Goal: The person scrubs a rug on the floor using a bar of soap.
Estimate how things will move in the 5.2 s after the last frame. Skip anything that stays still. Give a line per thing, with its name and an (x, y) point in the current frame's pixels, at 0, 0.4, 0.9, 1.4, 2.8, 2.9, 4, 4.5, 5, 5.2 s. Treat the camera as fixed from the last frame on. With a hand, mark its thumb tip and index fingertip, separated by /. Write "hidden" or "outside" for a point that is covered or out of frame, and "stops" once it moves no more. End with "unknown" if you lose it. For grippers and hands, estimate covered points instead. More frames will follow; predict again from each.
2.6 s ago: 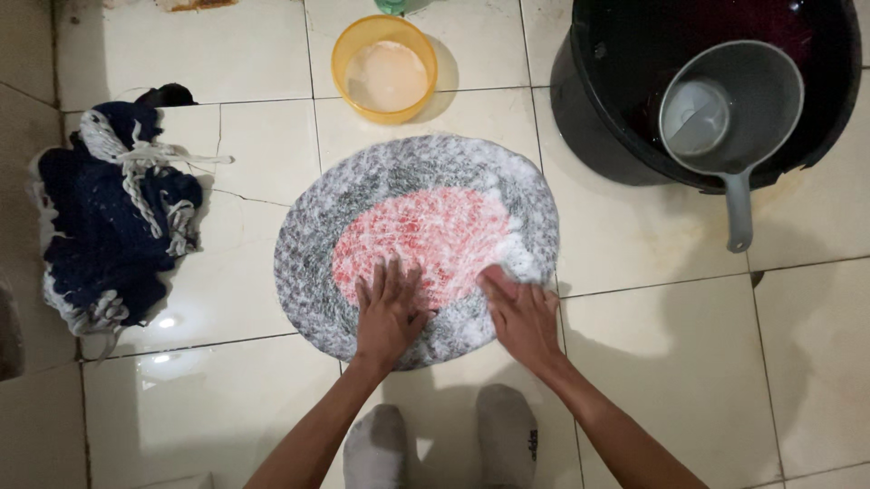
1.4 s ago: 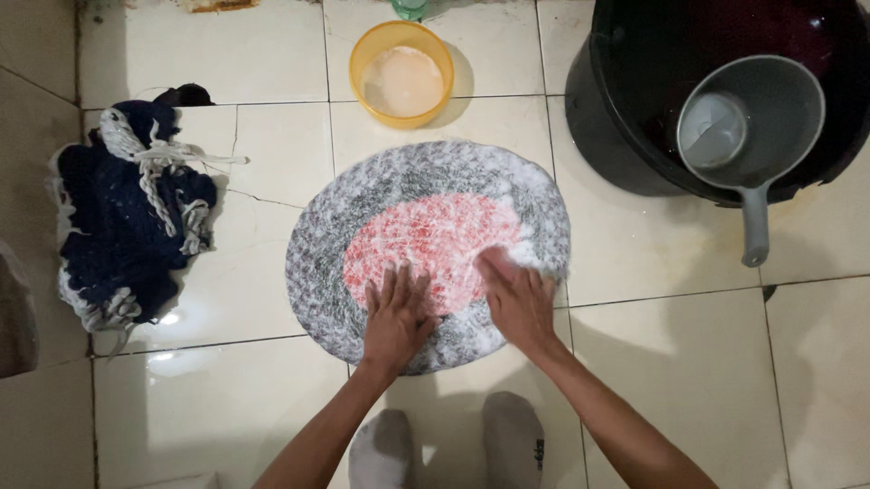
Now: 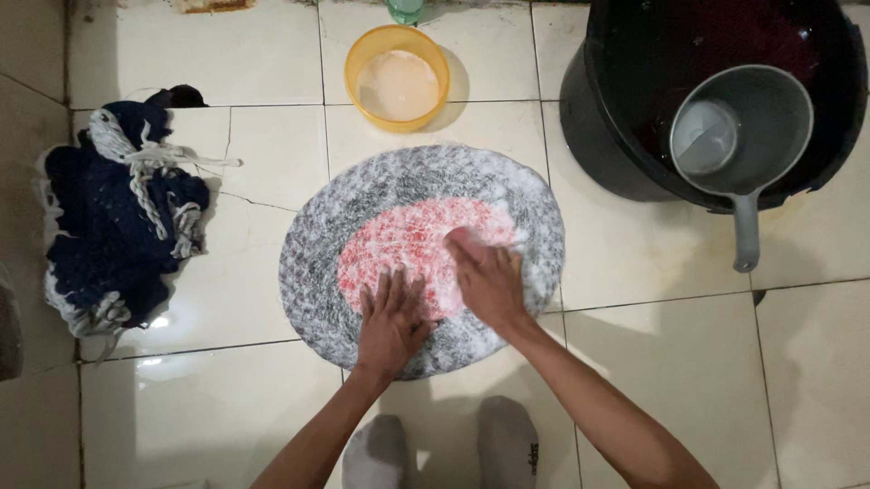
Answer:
pink soap bar: (465, 243) (476, 261) (469, 276) (488, 299) (479, 259) (479, 247) (463, 254) (478, 213) (485, 231) (476, 202)
oval grey and red rug: (421, 261) (423, 260) (422, 260) (431, 268) (433, 275) stops
left hand: (429, 324)/(418, 276) (429, 324)/(419, 276) (431, 324)/(419, 275) (447, 346)/(434, 296) (415, 312)/(409, 273) stops
right hand: (457, 271)/(449, 245) (472, 289)/(457, 262) (467, 305)/(453, 278) (485, 329)/(473, 299) (475, 287)/(461, 259) (476, 272)/(463, 245) (458, 283)/(443, 255) (467, 239)/(462, 208) (479, 253)/(468, 230) (468, 229)/(461, 202)

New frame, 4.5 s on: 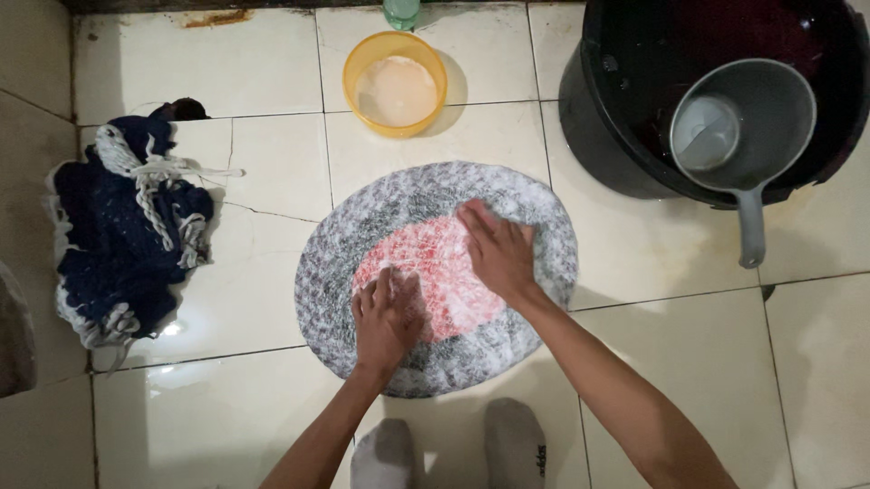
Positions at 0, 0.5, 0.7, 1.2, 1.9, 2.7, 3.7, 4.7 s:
pink soap bar: (477, 215) (485, 232) (475, 204) (484, 230) (480, 224) (477, 260) (492, 256) (463, 241)
oval grey and red rug: (436, 277) (436, 278) (438, 278) (442, 279) (440, 279) (447, 286) (449, 291) (445, 293)
left hand: (419, 320)/(412, 278) (419, 318)/(412, 277) (418, 320)/(414, 278) (422, 318)/(416, 276) (421, 318)/(414, 276) (431, 326)/(422, 282) (430, 323)/(419, 292) (419, 324)/(417, 295)
right hand: (467, 241)/(461, 210) (479, 255)/(468, 232) (468, 230)/(460, 203) (478, 257)/(467, 234) (475, 248)/(465, 224) (475, 291)/(461, 260) (488, 283)/(476, 256) (461, 269)/(448, 240)

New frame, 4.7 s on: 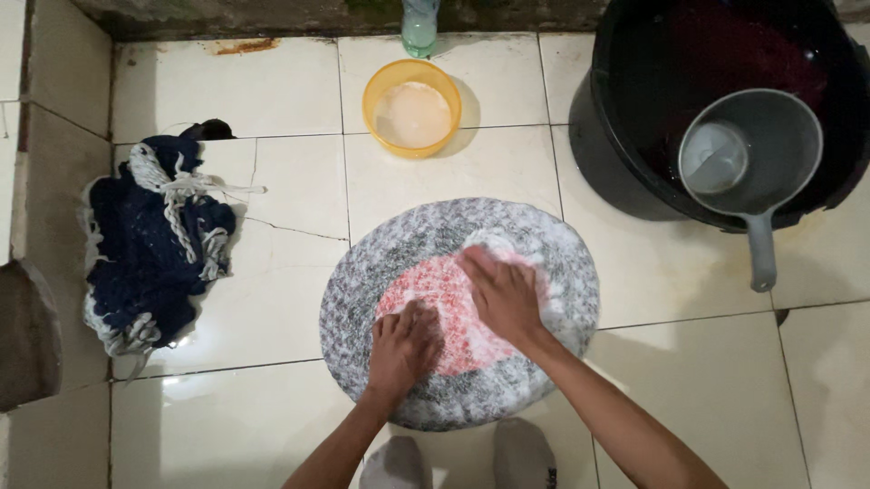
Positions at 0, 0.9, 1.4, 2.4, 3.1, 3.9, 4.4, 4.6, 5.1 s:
pink soap bar: (477, 261) (497, 255) (479, 267) (475, 218) (463, 230) (477, 243) (456, 231) (478, 222) (458, 252)
left hand: (434, 343)/(432, 314) (420, 321)/(423, 306) (426, 308)/(418, 266) stops
right hand: (475, 289)/(463, 261) (490, 281)/(483, 254) (474, 297)/(462, 270) (465, 243)/(458, 216) (459, 255)/(448, 236) (471, 268)/(460, 244) (455, 261)/(443, 234) (473, 245)/(464, 220) (456, 282)/(443, 255)

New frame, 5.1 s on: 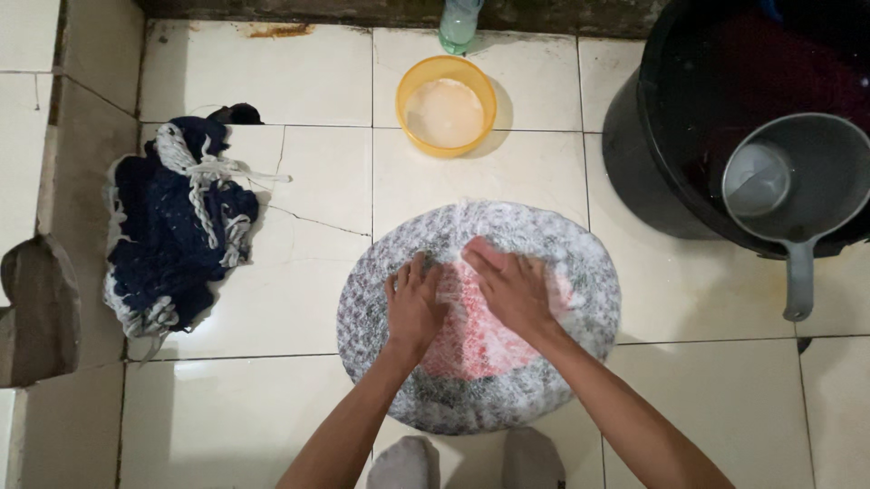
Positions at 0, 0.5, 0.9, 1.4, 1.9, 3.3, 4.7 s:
pink soap bar: (481, 253) (466, 227) (490, 209) (487, 256) (463, 255) (490, 299) (492, 304)
right hand: (477, 283)/(465, 254) (464, 254)/(452, 228) (480, 230)/(474, 203) (484, 283)/(469, 255) (464, 283)/(451, 257) (485, 328)/(470, 301) (490, 334)/(474, 309)

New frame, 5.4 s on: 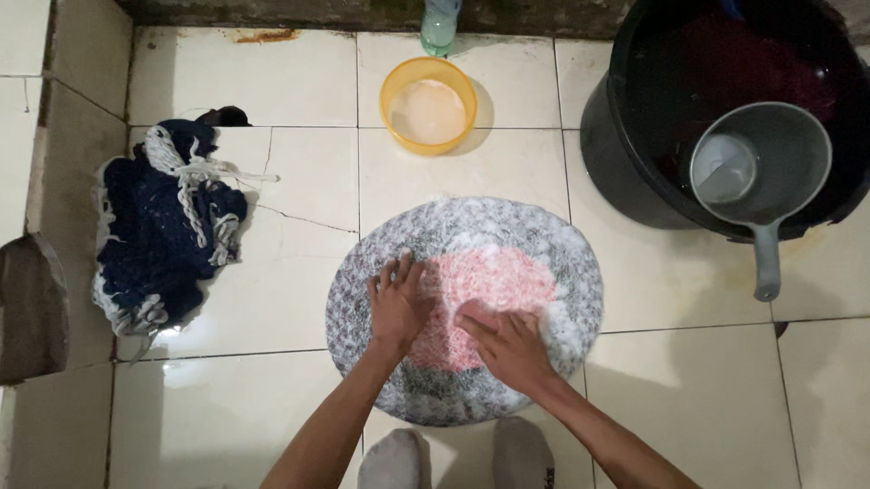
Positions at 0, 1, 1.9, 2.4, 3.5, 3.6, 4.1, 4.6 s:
pink soap bar: (476, 315) (473, 281) (484, 326) (471, 319) (507, 314) (515, 300) (507, 280) (508, 279)
oval grey and red rug: (465, 310) (465, 312) (469, 311) (469, 312) (475, 315) (477, 315) (479, 289) (478, 285)
left hand: (431, 302)/(420, 263) (432, 306)/(422, 265) (433, 303)/(424, 264) (435, 305)/(423, 267) (440, 339)/(427, 298) (443, 336)/(430, 297) (451, 330)/(439, 276) (447, 328)/(438, 282)
right hand: (476, 346)/(459, 320) (464, 312)/(455, 287) (482, 354)/(464, 331) (464, 348)/(448, 323) (500, 344)/(491, 316) (509, 329)/(501, 301) (501, 304)/(488, 283) (501, 308)/(491, 279)

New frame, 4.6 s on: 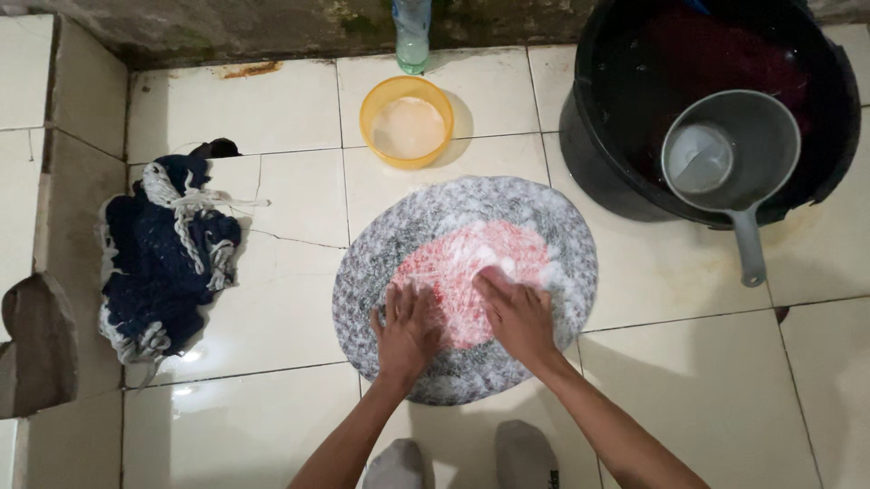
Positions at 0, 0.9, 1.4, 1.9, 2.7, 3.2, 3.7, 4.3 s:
pink soap bar: (492, 280) (486, 333) (472, 332) (479, 302) (478, 346) (484, 307) (485, 350) (501, 347)
oval grey and red rug: (465, 288) (462, 288) (458, 285) (456, 280) (455, 280) (453, 268) stops
left hand: (437, 332)/(425, 288) (433, 333)/(423, 289) (444, 345)/(424, 295) (441, 341)/(427, 297) (440, 342)/(426, 297) (431, 328)/(423, 284) (438, 352)/(421, 301) (441, 348)/(420, 303)
right hand: (487, 309)/(476, 281) (484, 363)/(468, 336) (467, 359)/(450, 331) (472, 333)/(461, 305) (481, 375)/(464, 351) (484, 335)/(465, 309) (484, 373)/(467, 353) (502, 369)/(483, 355)

